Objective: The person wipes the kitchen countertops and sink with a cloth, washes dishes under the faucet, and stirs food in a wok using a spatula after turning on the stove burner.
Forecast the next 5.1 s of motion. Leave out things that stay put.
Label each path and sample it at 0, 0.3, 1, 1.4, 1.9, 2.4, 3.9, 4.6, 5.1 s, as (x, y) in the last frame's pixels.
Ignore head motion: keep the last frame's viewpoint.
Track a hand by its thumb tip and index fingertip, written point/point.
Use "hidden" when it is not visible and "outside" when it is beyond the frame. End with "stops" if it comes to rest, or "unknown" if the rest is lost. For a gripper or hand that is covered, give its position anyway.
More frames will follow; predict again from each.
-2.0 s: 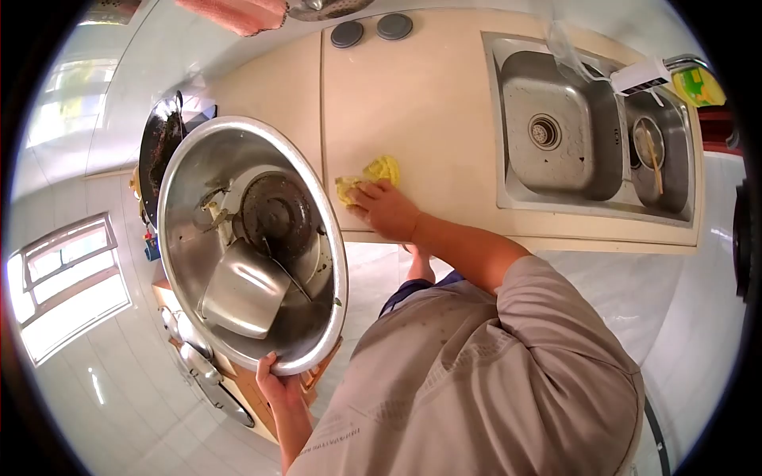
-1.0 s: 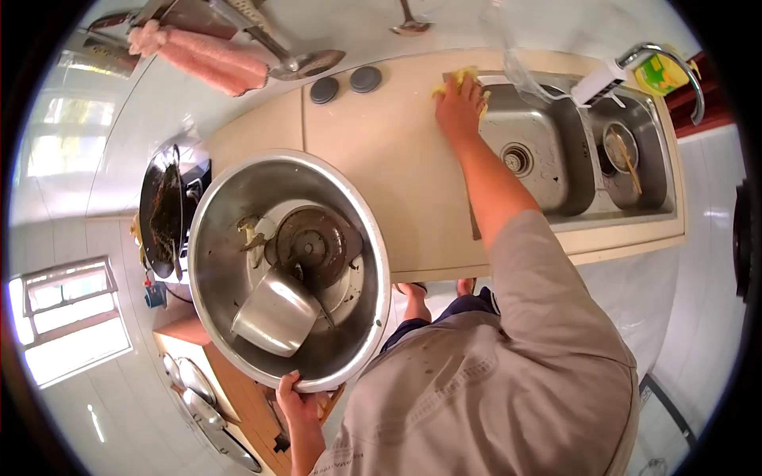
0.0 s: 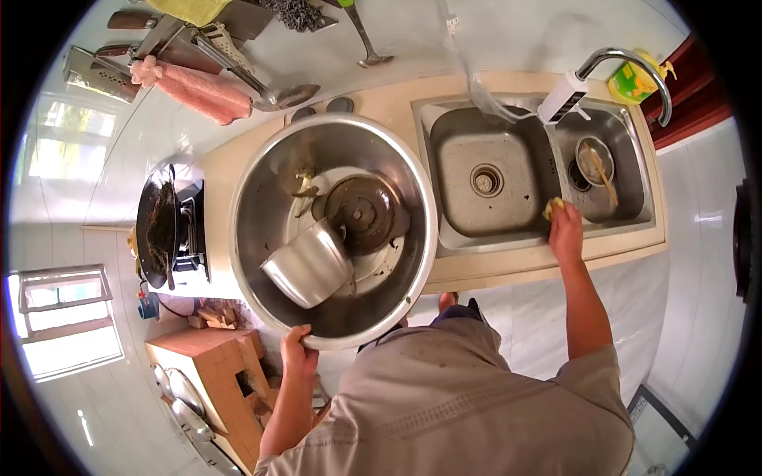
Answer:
yellow cleaning cloth: (554, 208) (436, 79) (363, 102) (331, 88) (352, 63) (363, 65) (390, 108) (388, 94) (413, 91)
large steel basin with dishes: (333, 230) (306, 245) (263, 259) (262, 259) (261, 257) (267, 259) (277, 246) stops
left hand: (304, 326)/(304, 327) (293, 346)/(293, 343) (264, 352)/(265, 343) (261, 348)/(263, 341) (260, 345)/(266, 336) (263, 347)/(268, 338) (288, 327)/(291, 321) (284, 335)/(284, 326) (285, 335)/(285, 324)
right hand: (554, 217)/(552, 200) (437, 84)/(440, 66) (363, 106)/(364, 94) (344, 70)/(345, 72) (367, 49)/(371, 56) (356, 62)/(373, 59) (391, 122)/(392, 115) (395, 99)/(389, 93) (420, 94)/(416, 90)

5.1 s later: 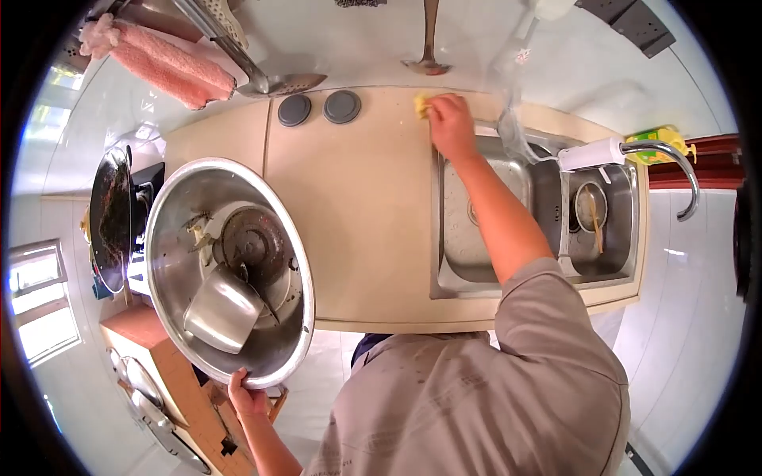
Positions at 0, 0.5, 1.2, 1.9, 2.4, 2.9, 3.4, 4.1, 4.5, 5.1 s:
yellow cleaning cloth: (423, 106) (454, 54) (443, 112) (405, 124) (322, 123) (290, 130) (225, 138) (399, 149) (344, 176) (366, 133)
left hand: (242, 371)/(242, 356) (243, 370)/(243, 357) (240, 370)/(241, 361) (240, 368)/(241, 370) (245, 376)/(244, 369) (244, 374)/(245, 368) (248, 373)/(246, 366) (248, 373)/(248, 371) stops
right hand: (430, 111)/(427, 105) (456, 65)/(461, 55) (444, 117)/(446, 111) (407, 131)/(405, 123) (324, 125)/(324, 115) (294, 131)/(293, 126) (229, 139)/(226, 137) (409, 163)/(400, 159) (351, 184)/(344, 178) (373, 138)/(372, 129)

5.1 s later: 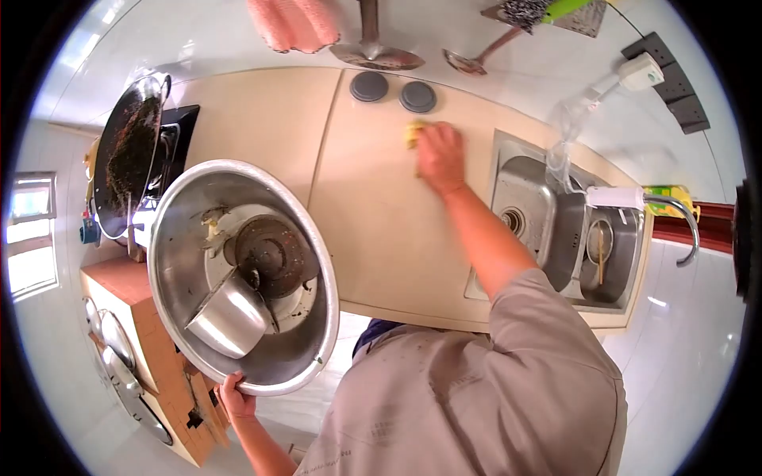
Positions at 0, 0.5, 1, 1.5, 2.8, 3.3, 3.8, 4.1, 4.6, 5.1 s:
yellow cleaning cloth: (416, 134) (394, 216) (440, 169) (417, 187) (650, 250) (653, 209) (635, 162) (627, 185) (617, 275) (632, 242)
large steel basin with dishes: (244, 276) (244, 278) (239, 278) (244, 274) (396, 222) (397, 229) stops
left hand: (239, 371)/(240, 369) (238, 372)/(241, 365) (235, 374)/(236, 364) (238, 375)/(240, 368) (329, 335)/(346, 333) (372, 417)/(378, 418) (418, 449)/(421, 449) (408, 452)/(406, 448) (437, 405)/(410, 399) (417, 414)/(401, 406)
right hand: (423, 142)/(424, 132) (406, 231)/(402, 217) (447, 180)/(450, 167) (417, 205)/(418, 196) (653, 251)/(655, 247) (653, 213)/(657, 208) (633, 175)/(636, 166) (625, 201)/(626, 195) (621, 273)/(622, 268) (637, 240)/(639, 229)

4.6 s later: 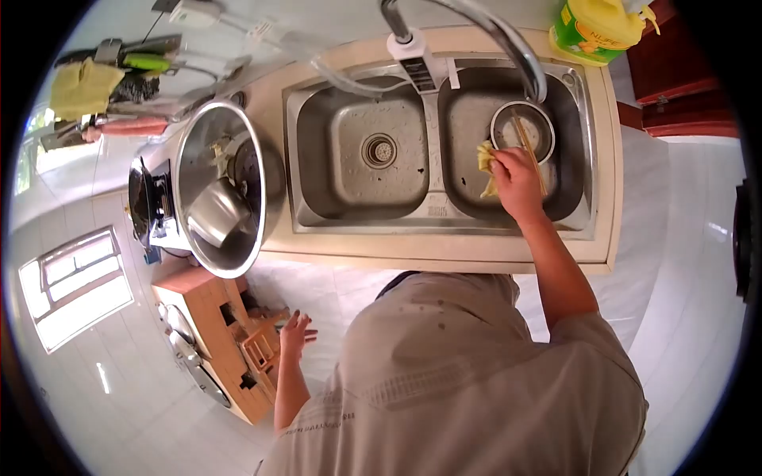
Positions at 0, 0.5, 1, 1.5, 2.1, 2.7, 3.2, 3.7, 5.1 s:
yellow cleaning cloth: (487, 165) (473, 111) (503, 136) (508, 132) (530, 153) (516, 154) (518, 152) (505, 138) (530, 187)
left hand: (305, 315)/(298, 311) (330, 334)/(326, 327) (334, 333)/(329, 324) (334, 330)/(327, 323) (336, 331)/(332, 322) (336, 322)/(331, 315) (335, 322)/(330, 314) (340, 322)/(334, 313) (452, 247)/(420, 202)
right hand: (495, 162)/(495, 154) (478, 104)/(480, 88) (515, 110)/(511, 111) (508, 123)/(504, 110) (519, 140)/(521, 128) (521, 120)/(516, 131) (528, 123)/(520, 130) (498, 132)/(500, 131) (542, 162)/(528, 172)

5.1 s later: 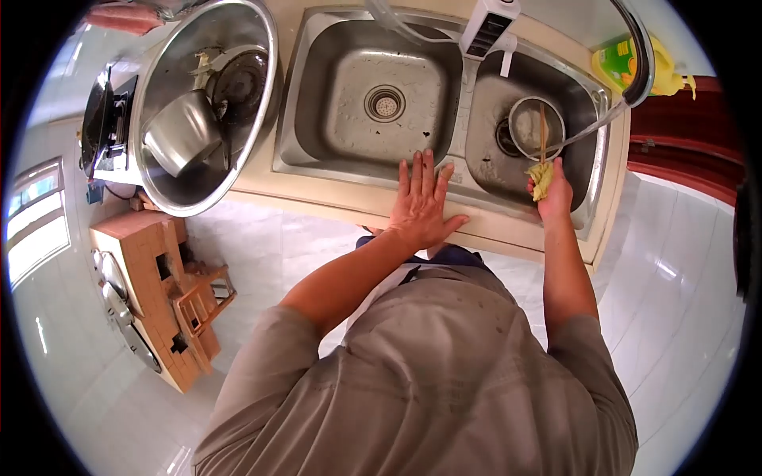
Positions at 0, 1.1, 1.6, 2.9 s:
yellow cleaning cloth: (541, 178) (560, 107) hidden (532, 150)
left hand: (467, 217)/(445, 161) (553, 103)/(536, 94) (585, 131)/(569, 126) (522, 163)/(516, 128)
right hand: (558, 158)/(541, 163) (553, 102)/(553, 93) (590, 134)/(567, 128) (545, 128)/(540, 130)

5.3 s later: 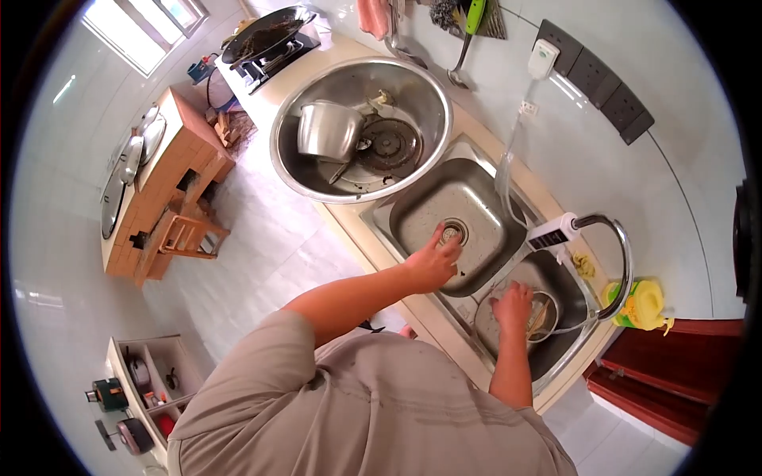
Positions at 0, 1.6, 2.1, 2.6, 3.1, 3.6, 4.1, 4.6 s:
left hand: (451, 282)/(464, 271) (177, 212)/(179, 202) (178, 247)/(182, 249) (159, 190)/(162, 183) (172, 158)/(178, 153) (175, 160)/(179, 161) (180, 128)/(184, 129) (183, 125)/(187, 126)
right hand: (497, 283)/(512, 283) (185, 182)/(191, 179) (227, 195)/(245, 192) (200, 158)/(207, 160) (211, 105)/(214, 106) (242, 61)/(245, 62) stops

